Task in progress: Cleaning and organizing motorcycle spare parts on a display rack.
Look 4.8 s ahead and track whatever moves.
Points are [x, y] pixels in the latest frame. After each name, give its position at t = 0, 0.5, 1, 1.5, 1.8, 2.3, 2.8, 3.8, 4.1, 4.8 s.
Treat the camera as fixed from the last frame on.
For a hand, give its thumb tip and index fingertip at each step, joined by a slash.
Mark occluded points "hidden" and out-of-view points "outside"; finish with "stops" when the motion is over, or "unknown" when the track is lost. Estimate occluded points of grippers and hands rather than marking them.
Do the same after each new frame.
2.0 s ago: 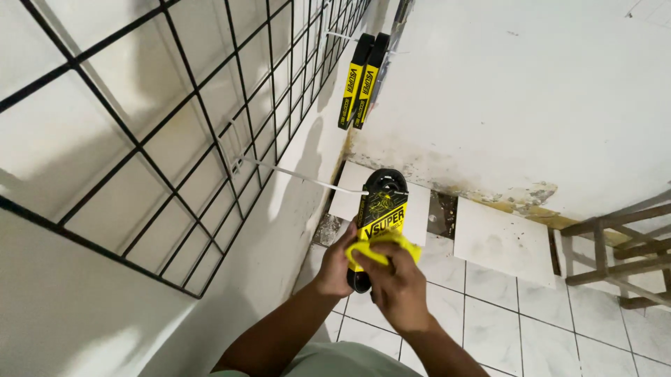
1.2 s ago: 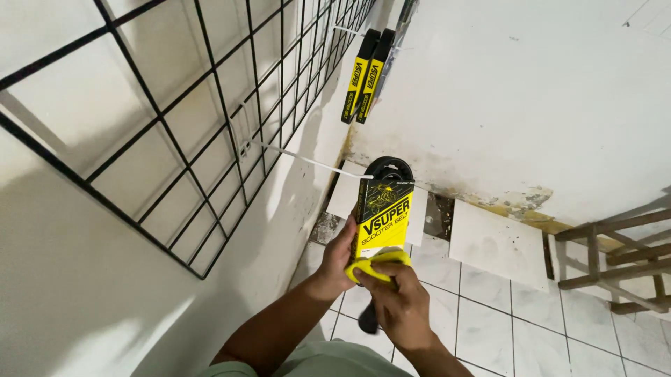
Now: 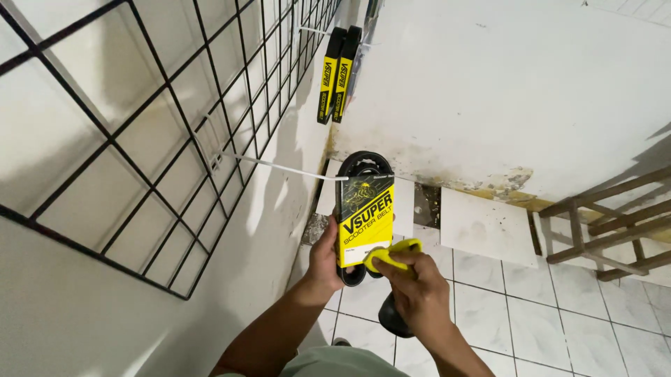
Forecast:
packaged VSUPER scooter belt: [366, 217] [377, 231] [376, 232] [379, 230] [378, 230] [381, 229] [381, 247] [380, 242] [375, 240] [365, 221]
yellow and grey cleaning cloth: [390, 262] [414, 238] [412, 238] [401, 240] [394, 240] [389, 238] [402, 215] [414, 222] [412, 229] [396, 252]
left hand: [332, 221]/[358, 214] [340, 229]/[367, 230] [343, 231]/[370, 229] [354, 237]/[382, 224] [352, 240]/[379, 227] [356, 245]/[379, 223] [360, 242]/[388, 229] [350, 240]/[378, 232] [344, 234]/[371, 229] [330, 223]/[356, 223]
right hand: [389, 271]/[381, 258] [410, 249]/[401, 235] [407, 249]/[397, 235] [395, 258]/[383, 241] [385, 257]/[377, 238] [381, 255]/[370, 237] [400, 232]/[383, 217] [408, 230]/[394, 220] [410, 231]/[395, 224] [396, 263]/[385, 250]

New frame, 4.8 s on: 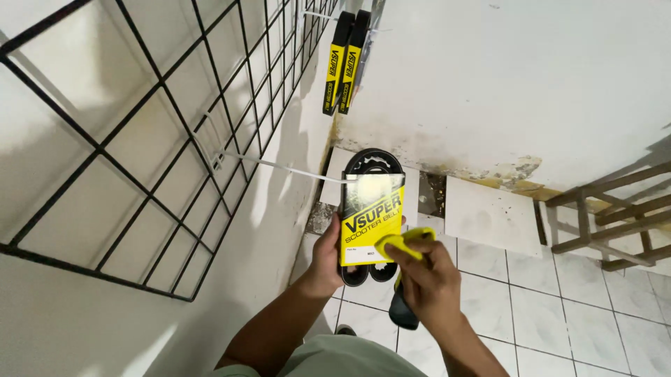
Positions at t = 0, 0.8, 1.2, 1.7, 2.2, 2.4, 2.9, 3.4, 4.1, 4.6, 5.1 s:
packaged VSUPER scooter belt: [371, 217] [378, 215] [391, 241] [390, 239] [379, 228] [388, 249] [393, 244] [405, 236] [395, 208] [391, 206] [397, 205]
yellow and grey cleaning cloth: [403, 249] [389, 289] [426, 231] [415, 250] [391, 280] [426, 237] [420, 260] [440, 242] [451, 209] [441, 196] [446, 211]
left hand: [335, 218]/[362, 218] [343, 214]/[357, 186] [374, 237]/[376, 201] [371, 232]/[381, 198] [363, 227]/[371, 192] [372, 239]/[376, 202] [372, 238]/[373, 198] [391, 247]/[393, 211] [380, 223]/[393, 216] [380, 222]/[395, 209] [376, 225]/[379, 202]
right hand: [402, 261]/[391, 248] [394, 275]/[395, 259] [424, 230]/[424, 211] [411, 255]/[406, 243] [390, 279]/[382, 268] [425, 237]/[420, 221] [416, 260]/[416, 246] [466, 213]/[452, 195] [444, 212]/[438, 199] [430, 211]/[419, 199] [444, 204]/[438, 180]

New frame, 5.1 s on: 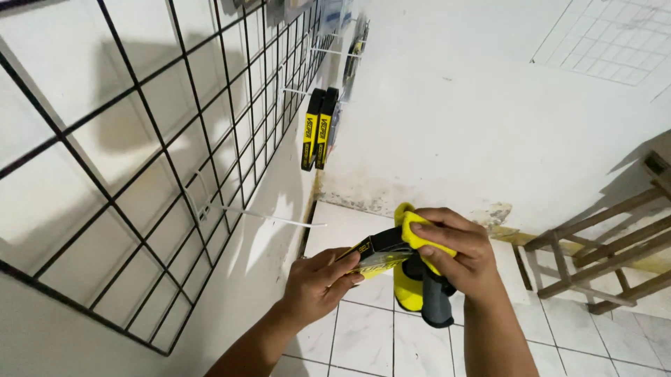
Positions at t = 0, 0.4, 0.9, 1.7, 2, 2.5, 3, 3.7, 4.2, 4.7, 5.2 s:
packaged VSUPER scooter belt: [377, 253] [374, 255] [372, 253] [370, 254] [364, 261] [373, 259] [372, 259] [379, 254] [388, 263] [377, 258] [376, 252]
yellow and grey cleaning cloth: [421, 257] [416, 261] [409, 254] [405, 223] [392, 229] [406, 223] [407, 227] [416, 217] [431, 224] [410, 219] [420, 232]
left hand: [360, 274]/[360, 251] [360, 273]/[351, 239] [360, 270]/[345, 229] [370, 276]/[354, 236] [368, 282]/[358, 240] [370, 280]/[358, 239] [370, 279]/[360, 240] [371, 277]/[361, 237] [382, 285]/[371, 243] [372, 279]/[360, 239] [370, 275]/[354, 236]
right hand: [419, 250]/[411, 229] [418, 245]/[415, 218] [410, 244]/[414, 217] [392, 233]/[391, 217] [381, 242]/[375, 225] [398, 239]/[388, 222] [398, 238]/[393, 224] [411, 234]/[401, 216] [419, 231]/[415, 221] [405, 228]/[393, 215] [413, 235]/[407, 217]

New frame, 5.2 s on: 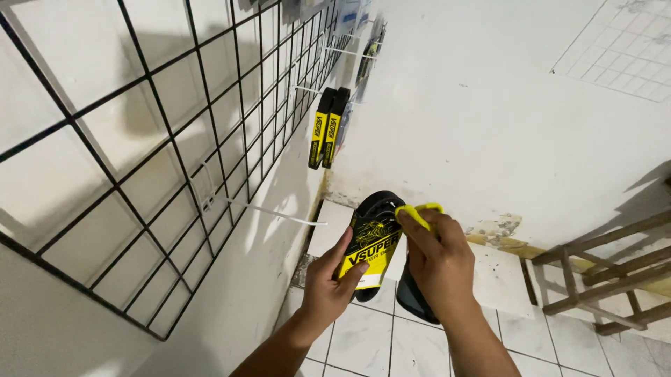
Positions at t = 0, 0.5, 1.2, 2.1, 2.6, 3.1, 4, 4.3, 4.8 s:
packaged VSUPER scooter belt: [371, 247] [368, 260] [361, 257] [381, 246] [364, 260] [362, 268] [364, 274] stops
yellow and grey cleaning cloth: [416, 230] [451, 257] [404, 227] [376, 309] [386, 243] [415, 301] [412, 237] [408, 242] [411, 244]
left hand: [364, 269]/[350, 229] [356, 279]/[343, 235] [353, 277]/[344, 235] [370, 276]/[366, 227] [363, 275]/[370, 237] [338, 278]/[368, 247] [341, 274]/[375, 269] [338, 269]/[373, 274] [339, 276]/[371, 268]
right hand: [409, 232]/[404, 214] [447, 249]/[447, 233] [401, 236]/[391, 217] [387, 273]/[402, 246] [379, 250]/[371, 232] [402, 243]/[394, 229] [402, 238]/[396, 227] [396, 252]/[388, 240] [410, 249]/[399, 230]

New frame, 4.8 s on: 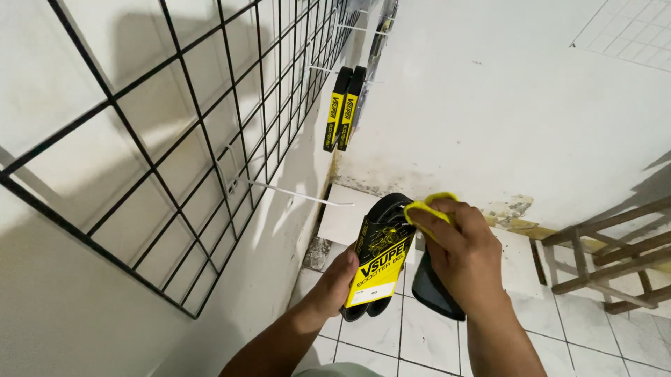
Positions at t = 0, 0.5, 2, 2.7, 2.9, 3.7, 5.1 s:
packaged VSUPER scooter belt: [380, 258] [382, 263] [384, 264] [399, 225] [419, 213] [405, 199] [411, 238]
yellow and grey cleaning cloth: [428, 225] [419, 221] [447, 242] [456, 239] [461, 227] [406, 270] [443, 285]
left hand: [355, 258]/[386, 250] [359, 258]/[389, 263] [351, 265]/[388, 258] [368, 203]/[401, 216] [387, 187]/[420, 202] [375, 187]/[401, 204] [379, 248]/[377, 230]
right hand: [426, 231]/[416, 211] [409, 236]/[398, 219] [443, 243]/[430, 225] [462, 214]/[460, 202] [461, 199]/[456, 189] [408, 243]/[411, 220] [462, 249]/[473, 228]

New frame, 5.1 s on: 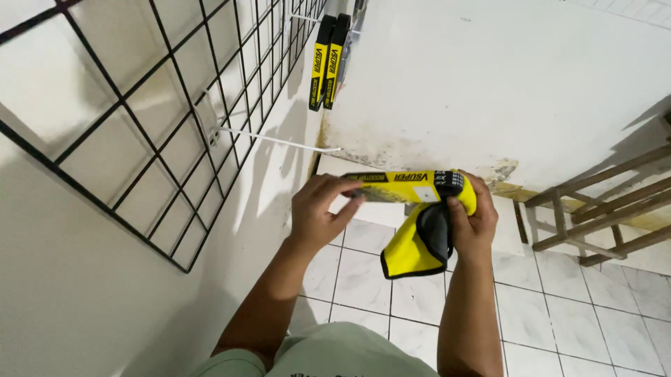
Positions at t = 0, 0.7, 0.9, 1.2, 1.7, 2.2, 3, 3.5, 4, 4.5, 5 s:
packaged VSUPER scooter belt: [396, 187] [383, 199] [376, 206] [385, 204] [379, 206] [383, 209] [379, 209] [375, 204] [375, 205] [369, 208] [369, 207]
yellow and grey cleaning cloth: [428, 232] [436, 206] [416, 203] [425, 200] [428, 198] [423, 197] [428, 196] [420, 195] stops
left hand: [365, 198]/[363, 180] [373, 210]/[377, 189] [373, 213]/[378, 191] [377, 215]/[380, 192] [377, 216]/[382, 190] [380, 220]/[383, 194] [380, 225]/[380, 200] [377, 221]/[377, 198] [378, 224]/[374, 207] [374, 223]/[369, 211] [369, 217]/[368, 210]
right hand: [446, 197]/[457, 175] [422, 218]/[439, 186] [401, 204]/[392, 189] [419, 199]/[419, 180] [414, 205]/[413, 191] [412, 206]/[408, 184] [418, 204]/[418, 182] [411, 193]/[415, 160] [421, 181]/[422, 166] [416, 176]/[423, 158] [418, 177]/[412, 160]

